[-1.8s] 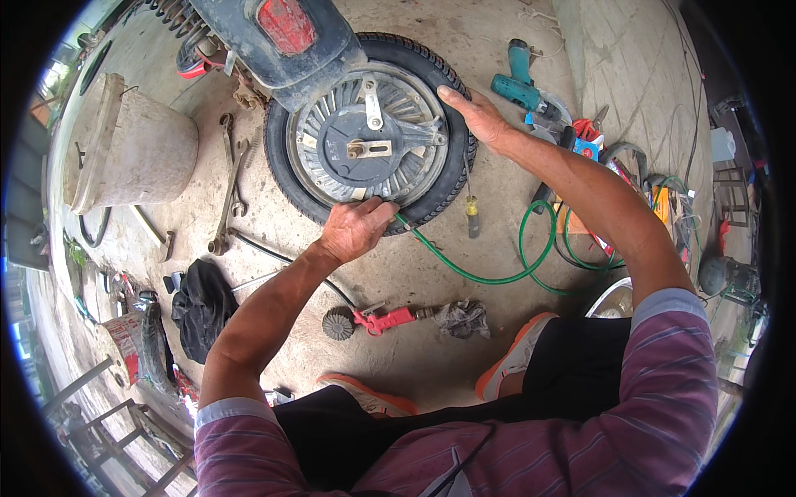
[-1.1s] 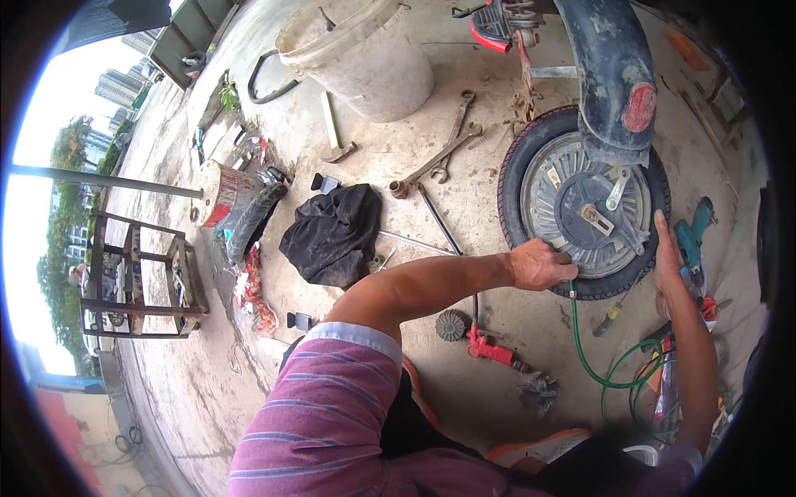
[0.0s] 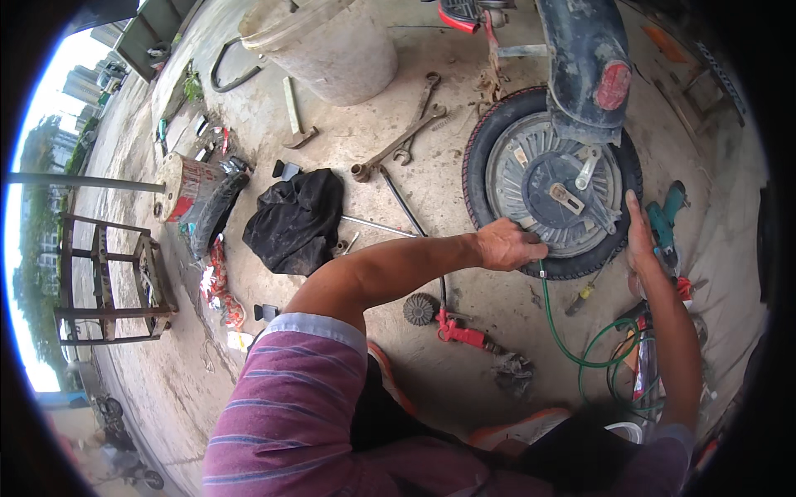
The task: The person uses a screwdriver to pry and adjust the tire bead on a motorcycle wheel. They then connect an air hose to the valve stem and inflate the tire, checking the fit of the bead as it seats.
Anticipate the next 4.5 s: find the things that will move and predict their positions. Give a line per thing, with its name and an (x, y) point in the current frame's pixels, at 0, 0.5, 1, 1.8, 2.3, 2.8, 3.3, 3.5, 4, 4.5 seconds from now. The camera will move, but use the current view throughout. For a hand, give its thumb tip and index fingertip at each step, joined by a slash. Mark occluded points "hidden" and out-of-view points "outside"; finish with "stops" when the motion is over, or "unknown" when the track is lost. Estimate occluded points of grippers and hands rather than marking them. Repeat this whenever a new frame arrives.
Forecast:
green air hose: (585, 363) (585, 363) (585, 363) (585, 363) (585, 363) (585, 363) (585, 363) (585, 363) (585, 363) (570, 402)
right hand: (630, 192)/(624, 193) (624, 188)/(609, 187) stops

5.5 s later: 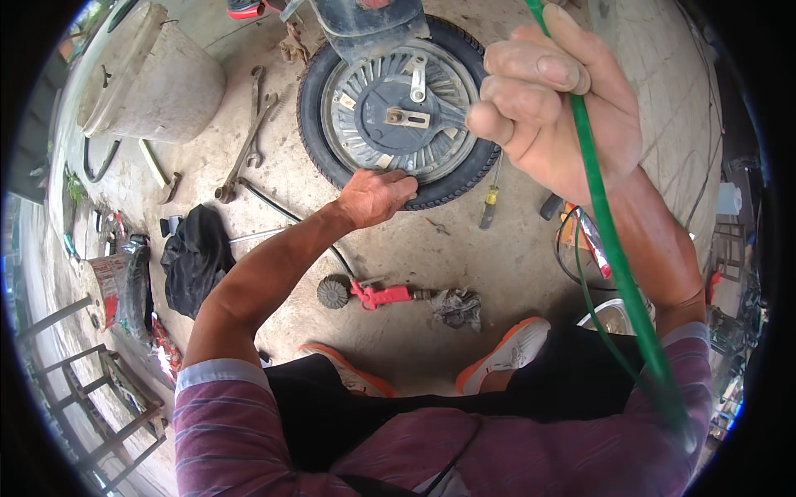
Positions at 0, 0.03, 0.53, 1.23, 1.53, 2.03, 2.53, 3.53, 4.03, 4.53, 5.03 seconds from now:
green air hose: (595, 186) (587, 197) (572, 147) (621, 117) (641, 135) (635, 156) (575, 204) stops
small green valve cap: hidden hidden hidden hidden hidden hidden hidden (522, 196) (480, 216) (469, 210) (458, 202)
left hand: (409, 193)/(408, 186) (412, 197)/(411, 191) (417, 190)/(416, 184) (418, 192)/(413, 182) (429, 187)/(426, 177) (419, 189)/(417, 181) (411, 195)/(412, 183) (419, 220)/(422, 211) (413, 230)/(412, 219) (424, 227)/(424, 224) (418, 213)/(419, 206)
right hand: (564, 9)/(596, 86) (534, 25)/(563, 93) (582, 61)/(582, 82) (648, 82)/(641, 91) (680, 92)/(681, 97) (635, 85)/(642, 104) (572, 130)/(577, 137) (512, 210)/(514, 205) (475, 230)/(478, 226) (457, 228)/(457, 225) (437, 222)/(442, 225)

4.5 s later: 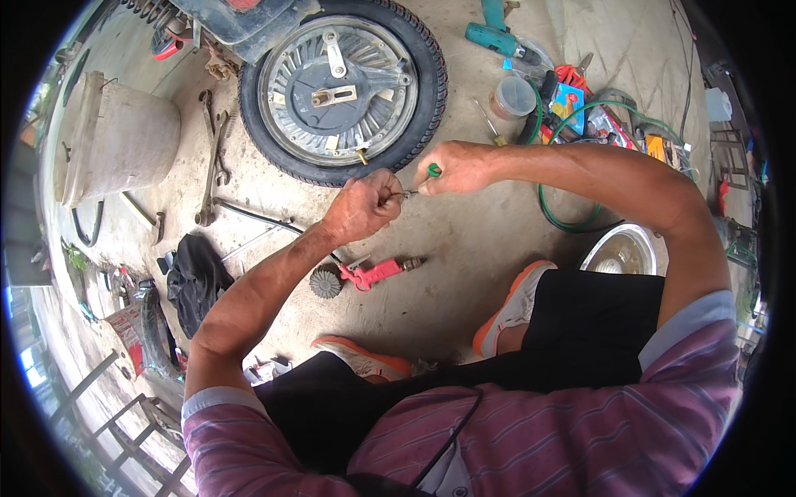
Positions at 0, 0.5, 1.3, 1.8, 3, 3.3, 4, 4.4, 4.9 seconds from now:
small green valve cap: (433, 171) (419, 167) (397, 157) (388, 158) (432, 183) (422, 193) (406, 179) stops
small metal valve core tool: (404, 194) (387, 183) (364, 166) (362, 163) (401, 199) (379, 197) (372, 182) stops
left hand: (391, 200)/(391, 197) (381, 188)/(380, 181) (358, 161)/(368, 168) (361, 161)/(370, 170) (402, 205)/(396, 190) (392, 200)/(391, 196) (377, 183)/(381, 180) (383, 183)/(379, 185) (380, 195)/(374, 188)
right hand: (424, 193)/(426, 190) (403, 192)/(411, 194) (375, 170)/(388, 172) (367, 167)/(382, 176) (425, 197)/(429, 191) (412, 212)/(414, 204) (393, 199)/(398, 197) (389, 194)/(394, 197) (389, 187)/(402, 194)

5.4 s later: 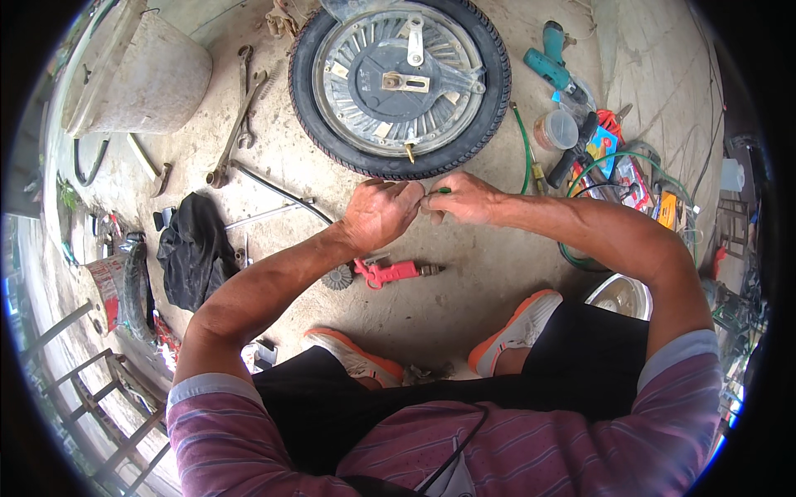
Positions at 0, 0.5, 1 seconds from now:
small metal valve core tool: (423, 198) (419, 176) (419, 176)
left hand: (416, 205)/(412, 196) (416, 180)/(416, 186) (414, 177)/(417, 183)
right hand: (423, 203)/(428, 215) (422, 191)/(427, 199) (421, 193)/(426, 198)

